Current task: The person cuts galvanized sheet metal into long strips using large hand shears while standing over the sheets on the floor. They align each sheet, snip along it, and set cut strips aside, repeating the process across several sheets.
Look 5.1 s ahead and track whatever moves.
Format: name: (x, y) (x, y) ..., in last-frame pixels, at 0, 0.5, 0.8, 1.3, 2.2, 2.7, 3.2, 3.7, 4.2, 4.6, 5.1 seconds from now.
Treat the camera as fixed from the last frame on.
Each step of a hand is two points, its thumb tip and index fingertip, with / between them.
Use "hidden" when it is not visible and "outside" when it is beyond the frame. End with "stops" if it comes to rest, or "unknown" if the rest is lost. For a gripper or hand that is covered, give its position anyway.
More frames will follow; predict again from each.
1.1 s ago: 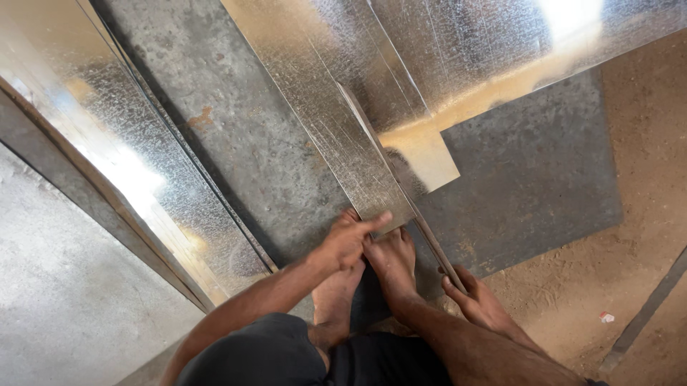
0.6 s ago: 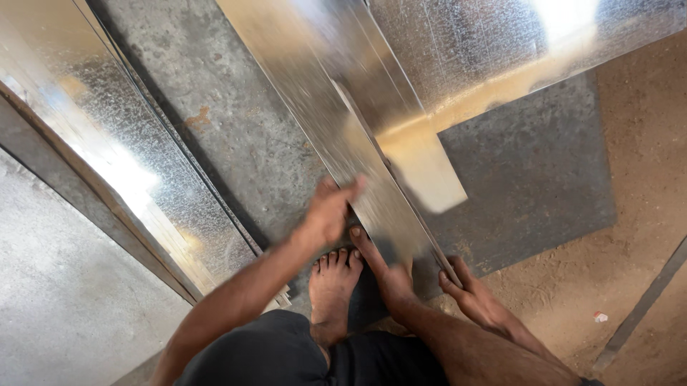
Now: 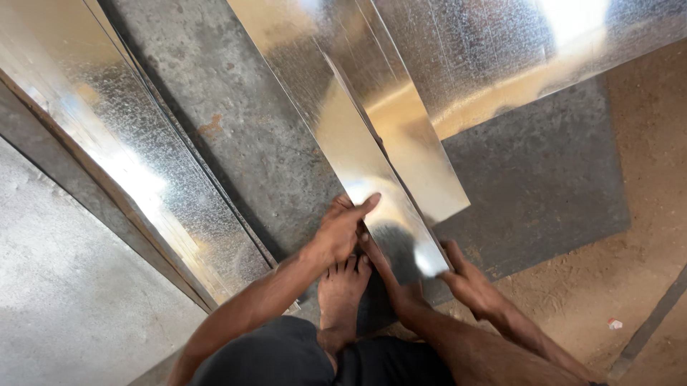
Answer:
large metal hand shears: (391, 163) (385, 169) (380, 159) (366, 131) (405, 184) (394, 174) (392, 166) (386, 167) (360, 182) stops
long galvanized metal strip: (341, 137) (336, 142) (332, 136) (323, 144) (351, 180) (357, 181) (351, 183) (350, 191) (125, 172) (100, 183) (100, 183)
long galvanized metal strip with scribed line: (391, 96) (392, 106) (389, 99) (385, 91) (421, 132) (414, 130) (410, 132) (416, 155) stops
left hand: (377, 201)/(380, 199) (379, 216)/(381, 212) (374, 205)/(374, 208) (376, 209)/(381, 209) (344, 186)/(363, 189) (378, 185)/(378, 179) (379, 195)/(380, 190) (367, 199)/(366, 193) (137, 137)/(124, 137) (200, 160)/(151, 128) (356, 105)/(424, 74)
right hand: (438, 264)/(438, 245) (442, 286)/(438, 266) (432, 261)/(427, 239) (418, 216)/(417, 207) (454, 272)/(467, 282) (449, 268)/(454, 268) (449, 258)/(449, 248) (430, 239)/(443, 237) (444, 240)/(472, 213) (449, 240)/(486, 207) (459, 233)/(480, 214)

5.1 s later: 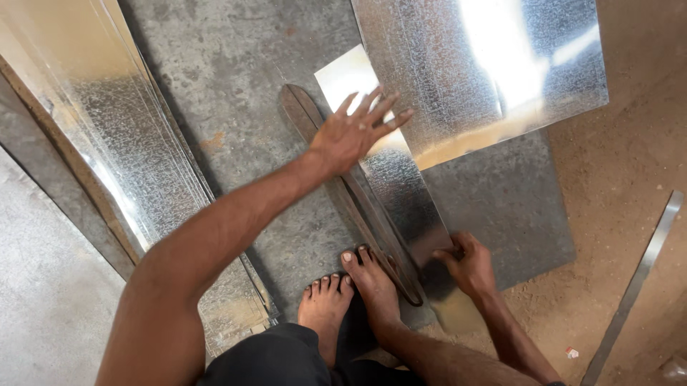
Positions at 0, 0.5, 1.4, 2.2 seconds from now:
large metal hand shears: (352, 195) (352, 195) (380, 205) (391, 225)
long galvanized metal strip with scribed line: (397, 184) (446, 65) (324, 49) (348, 97)
left hand: (350, 131)/(408, 110) (345, 149)/(339, 154) (336, 113)/(332, 107) (348, 151)/(342, 139)
right hand: (434, 255)/(452, 238) (475, 248)/(491, 230) (421, 311)/(428, 308) (428, 327)/(426, 315)

